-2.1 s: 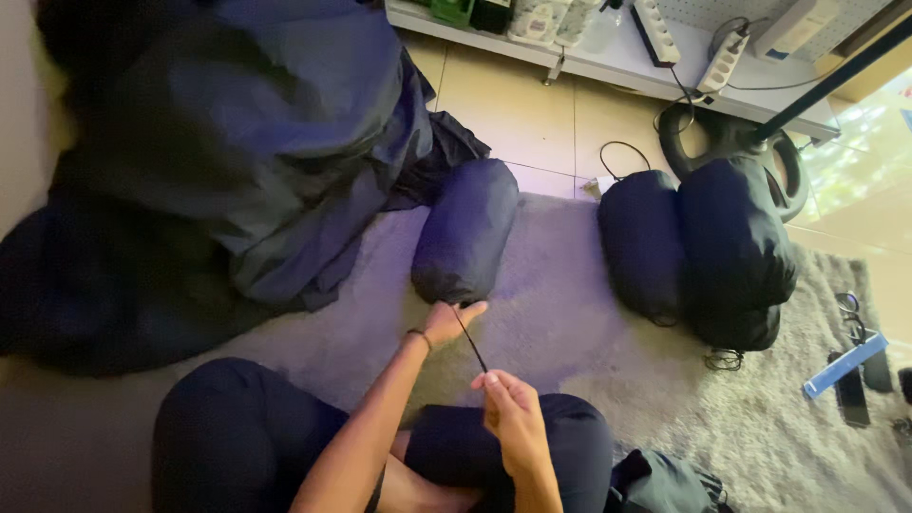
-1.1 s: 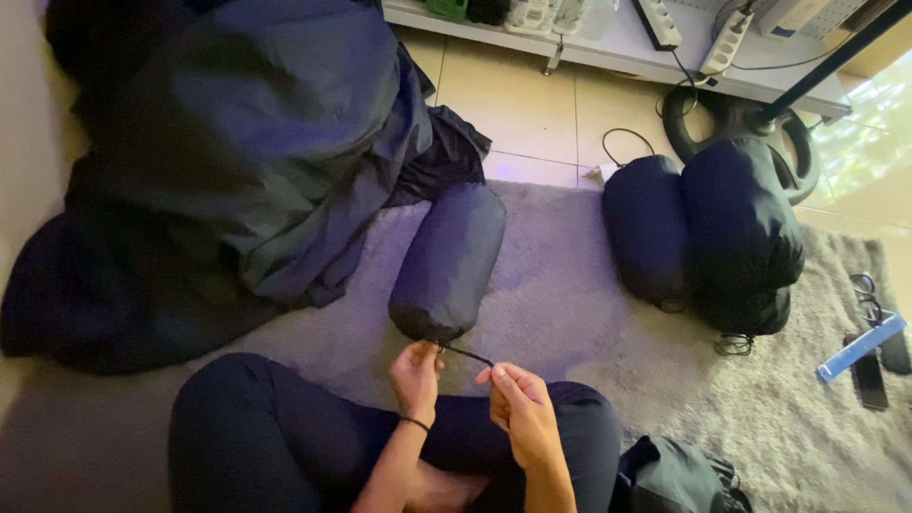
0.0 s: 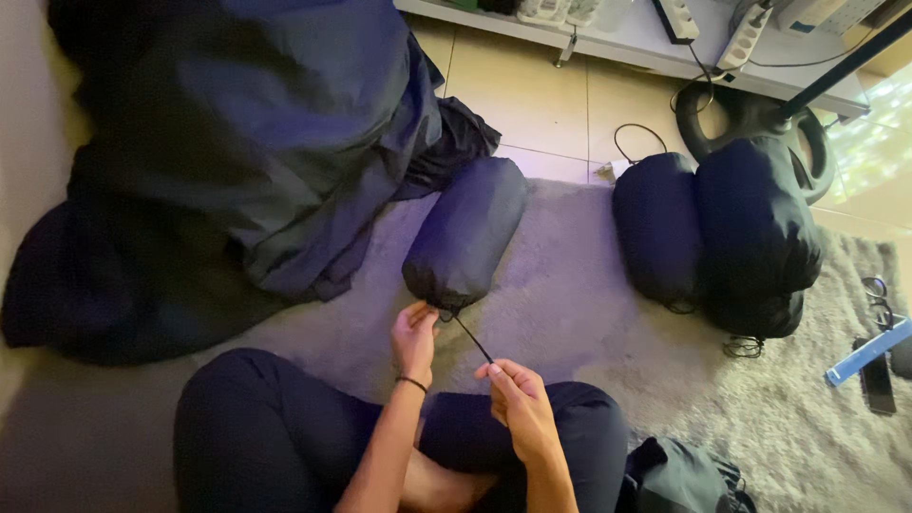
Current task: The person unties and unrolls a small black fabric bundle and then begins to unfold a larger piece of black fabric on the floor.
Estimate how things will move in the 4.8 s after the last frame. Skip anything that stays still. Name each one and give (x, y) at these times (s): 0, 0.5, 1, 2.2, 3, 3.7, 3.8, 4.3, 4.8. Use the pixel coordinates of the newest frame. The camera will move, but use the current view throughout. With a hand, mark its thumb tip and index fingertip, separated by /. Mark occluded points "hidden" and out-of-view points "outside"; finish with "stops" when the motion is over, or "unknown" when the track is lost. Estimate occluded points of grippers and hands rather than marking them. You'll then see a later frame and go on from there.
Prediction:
stuffed black drawstring bag: (465, 234) (464, 230) (469, 221) (491, 227) (478, 226) (490, 226) (489, 227) (476, 230) (467, 219)
left hand: (437, 320)/(434, 312) (457, 305)/(451, 322) (442, 276)/(445, 283) (482, 294)/(491, 305) (432, 293)/(421, 282) (502, 275)/(433, 245) (486, 269)/(431, 243) (439, 263)/(486, 276) (442, 248)/(467, 255)
right hand: (493, 373)/(480, 386) (481, 378)/(470, 392) (466, 388)/(455, 408) (476, 415)/(464, 433) (467, 422)/(457, 440) (446, 443)/(448, 458) (439, 446)/(448, 461) (431, 451)/(442, 465) (443, 441)/(442, 453)

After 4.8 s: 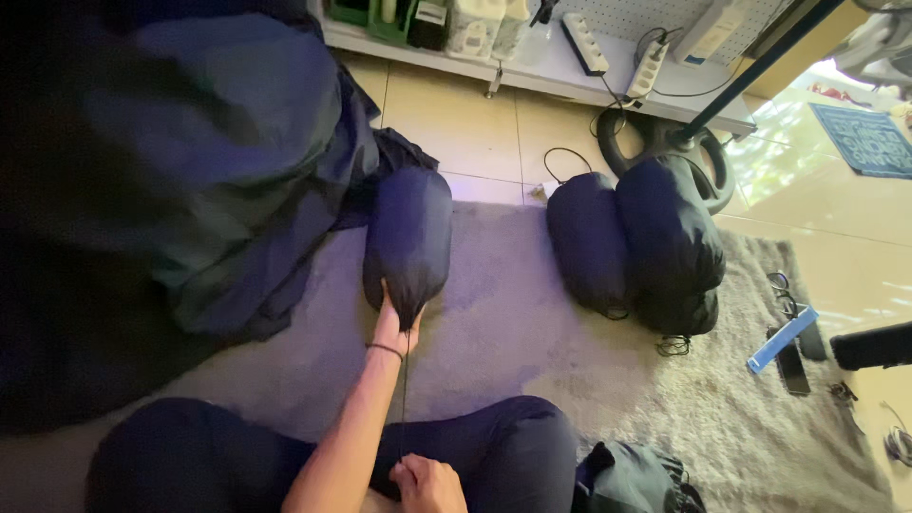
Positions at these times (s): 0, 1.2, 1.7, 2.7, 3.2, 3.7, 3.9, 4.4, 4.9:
stuffed black drawstring bag: (409, 244) (423, 242) (433, 245) (430, 245) (423, 245) (414, 244) (416, 243) (421, 228) (419, 238)
left hand: (386, 274)/(412, 279) (408, 325)/(422, 327) (468, 375)/(478, 396) (464, 374)/(467, 367) (452, 373)/(459, 365) (421, 324)/(426, 325) (422, 321)/(424, 322) (430, 290)/(431, 292) (423, 315)/(425, 327)
right hand: (399, 472)/(399, 485) (398, 459)/(388, 470) (460, 417)/(448, 409) (463, 350)/(471, 396) (458, 356)/(476, 395) (428, 401)/(438, 431) (456, 402)/(473, 431) (405, 447)/(431, 472) (422, 397)/(438, 422)

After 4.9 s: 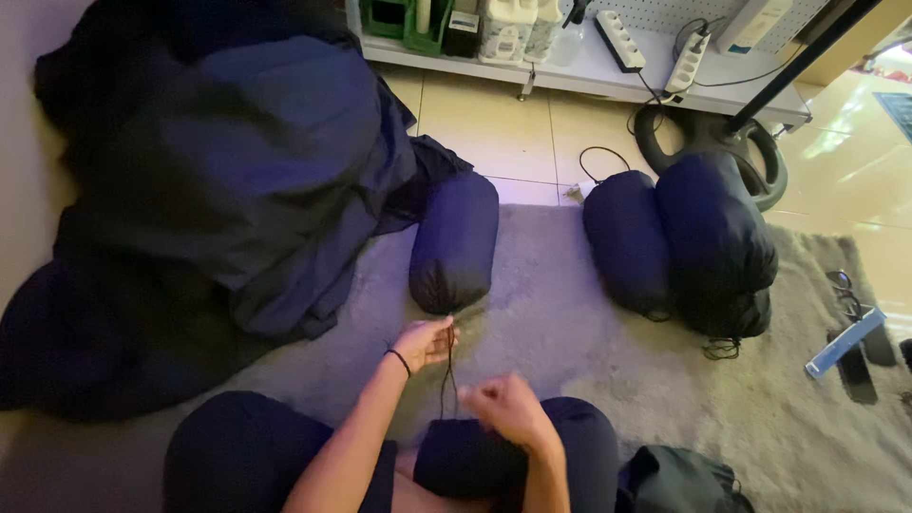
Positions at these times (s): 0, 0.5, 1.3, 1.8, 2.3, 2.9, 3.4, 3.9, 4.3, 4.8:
stuffed black drawstring bag: (455, 244) (450, 245) (446, 403) (453, 385) (460, 412) (460, 403) (464, 402) (461, 402) (460, 395) (459, 390)
left hand: (459, 319)/(461, 331) (459, 318)/(460, 322) (485, 346)/(478, 357) (493, 386)/(500, 390) (507, 377)/(494, 364) (500, 365)/(501, 374) (498, 375)/(514, 378) (510, 376)/(503, 379) (499, 352)/(495, 354) (478, 339)/(473, 349)
right hand: (461, 397)/(476, 422) (443, 339)/(432, 348) (501, 361)/(497, 380) (519, 368)/(508, 386) (507, 388)/(499, 401) (516, 375)/(505, 383) (516, 377)/(510, 395) (521, 367)/(508, 393) (512, 377)/(502, 369) (482, 385)/(489, 388)

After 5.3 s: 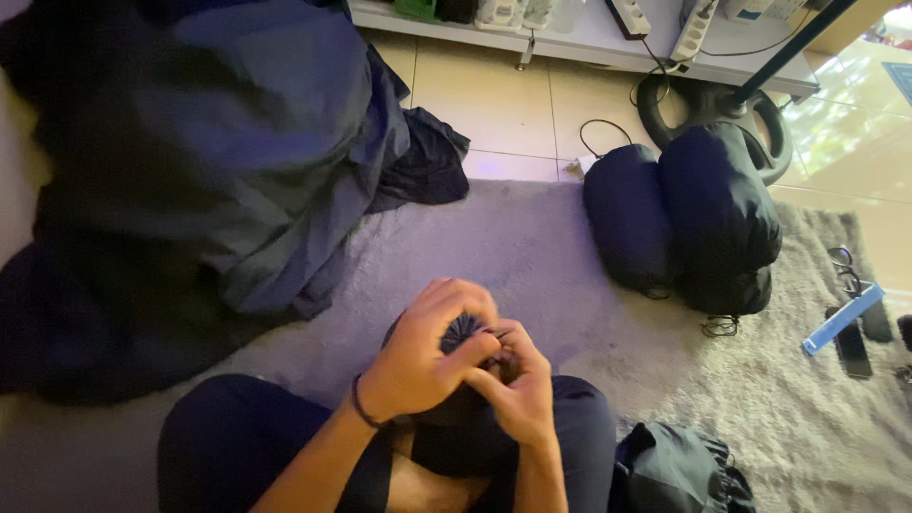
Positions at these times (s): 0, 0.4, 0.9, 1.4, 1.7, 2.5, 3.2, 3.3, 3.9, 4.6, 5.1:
stuffed black drawstring bag: (450, 370) (434, 357) (419, 287) (450, 290) (447, 298) (457, 297) (448, 288) stops
left hand: (498, 347)/(491, 333) (481, 346)/(461, 273) (368, 260)/(362, 214) (410, 257)/(379, 271) (414, 270)/(402, 267) (411, 265)/(390, 251) (420, 266)/(398, 271) (417, 266)/(396, 267) (415, 266)/(400, 295) (411, 259)/(380, 260) (419, 267)/(380, 252)
right hand: (472, 361)/(490, 356) (491, 325)/(491, 333) (526, 282)/(511, 286) (527, 262)/(535, 278) (510, 271)/(503, 283) (518, 276)/(521, 284) (501, 280)/(506, 284) (501, 279)/(502, 281) (500, 280)/(506, 296) (500, 283)/(503, 300) (513, 277)/(540, 266)

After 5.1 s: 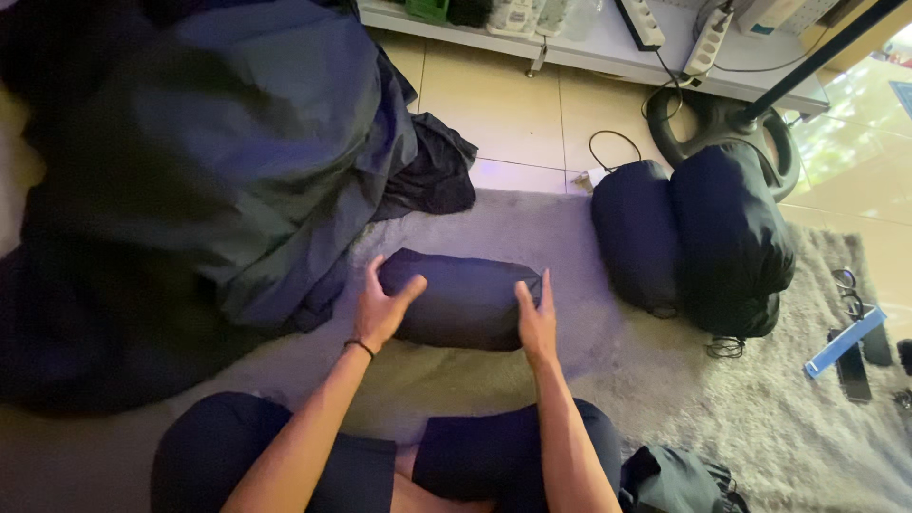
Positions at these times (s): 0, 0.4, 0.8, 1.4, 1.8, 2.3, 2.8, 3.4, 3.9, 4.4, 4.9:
left hand: (424, 279)/(383, 260) (433, 279)/(381, 263) (423, 275)/(384, 265) (418, 269)/(381, 270) (423, 268)/(376, 274) (359, 262)/(368, 288) (373, 248)/(359, 240) (372, 274)/(373, 262) (373, 273)/(371, 266) (374, 277)/(376, 271) (359, 292)/(372, 296)
right hand: (520, 290)/(547, 278) (502, 290)/(518, 285) (535, 284)/(557, 275) (502, 286)/(503, 289) (514, 273)/(519, 277) (520, 277)/(525, 287) (513, 279)/(525, 289) (512, 278)/(525, 287) (407, 278)/(408, 258) (379, 261)/(388, 261) (396, 245)/(401, 253)

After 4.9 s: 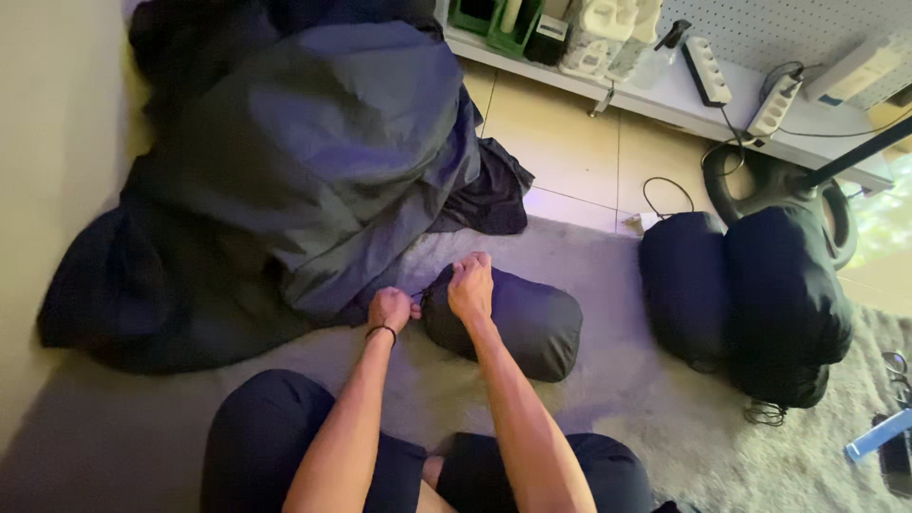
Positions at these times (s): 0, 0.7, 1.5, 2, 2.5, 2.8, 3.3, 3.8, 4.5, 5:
stuffed black drawstring bag: (502, 321) (507, 320) (554, 332) (587, 336) (734, 442) (775, 448) (763, 434) (772, 432) stops
large black fabric sheet: (304, 180) (304, 180) (304, 180) (304, 180) (304, 180) (304, 180) (304, 180) (304, 180) (304, 180) (337, 180)
left hand: (412, 302)/(421, 307) (458, 279)/(432, 275) (520, 364)/(486, 370) (514, 375)/(506, 370) (509, 376)/(497, 368) (505, 379)/(494, 369) (503, 379)/(495, 369) (501, 382)/(497, 371) (330, 234)/(262, 212) (393, 245)/(372, 247)
right hand: (456, 263)/(459, 271) (552, 332)/(603, 324) (563, 330)/(605, 334) (591, 366)/(632, 332) (742, 488)/(785, 440) (763, 480)/(835, 465) (735, 450)/(805, 436) (731, 494)/(774, 494) (543, 385)/(555, 361) (467, 370)/(465, 370)

